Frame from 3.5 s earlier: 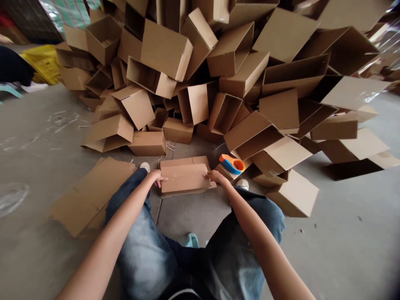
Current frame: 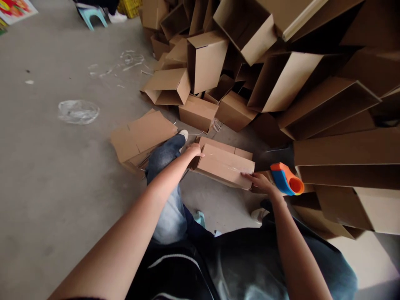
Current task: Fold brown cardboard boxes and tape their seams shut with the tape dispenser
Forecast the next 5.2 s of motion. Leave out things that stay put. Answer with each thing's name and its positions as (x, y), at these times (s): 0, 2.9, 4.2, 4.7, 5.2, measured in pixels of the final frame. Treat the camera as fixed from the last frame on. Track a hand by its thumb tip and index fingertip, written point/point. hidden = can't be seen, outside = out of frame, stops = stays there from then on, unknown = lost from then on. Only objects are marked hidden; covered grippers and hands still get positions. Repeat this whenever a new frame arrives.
left hand: (204, 157)/(198, 151) (215, 156)/(207, 147) (225, 161)/(203, 145) (225, 162)/(204, 144) unknown
right hand: (242, 173)/(246, 181) (214, 175)/(216, 161) (243, 170)/(249, 175) (240, 167)/(249, 174) (247, 170)/(248, 175)

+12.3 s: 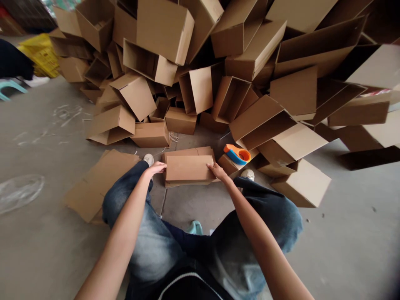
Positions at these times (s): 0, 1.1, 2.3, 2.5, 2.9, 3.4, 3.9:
right hand: (208, 164)/(211, 168) (211, 169)/(209, 170) (200, 167)/(219, 150) (199, 167)/(217, 150) (199, 167)/(215, 150) (198, 168)/(213, 151) (197, 168)/(212, 151)

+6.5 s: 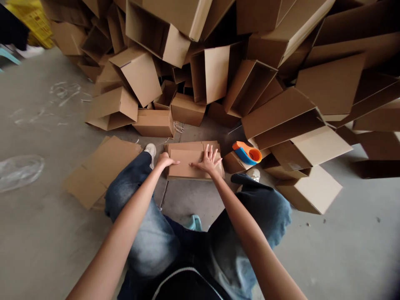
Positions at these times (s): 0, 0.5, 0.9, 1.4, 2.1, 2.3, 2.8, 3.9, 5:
orange and blue tape dispenser: (247, 153) (247, 153) (247, 153) (247, 153) (246, 152) (245, 152) (232, 146) (219, 166) (206, 166)
left hand: (179, 164)/(170, 160) (179, 163)/(171, 162) (179, 164)/(171, 162) (180, 163)/(171, 161) (180, 162)/(171, 162) (180, 162)/(171, 164) (178, 161)/(172, 164) (204, 162)/(203, 163) (190, 160)/(190, 161)
right hand: (191, 162)/(208, 145) (185, 161)/(200, 143) (195, 160)/(210, 142) (231, 162)/(243, 147) (244, 161)/(249, 154) (244, 158)/(246, 155) (242, 146)/(240, 147) (232, 150)/(235, 165) (211, 179)/(218, 166)

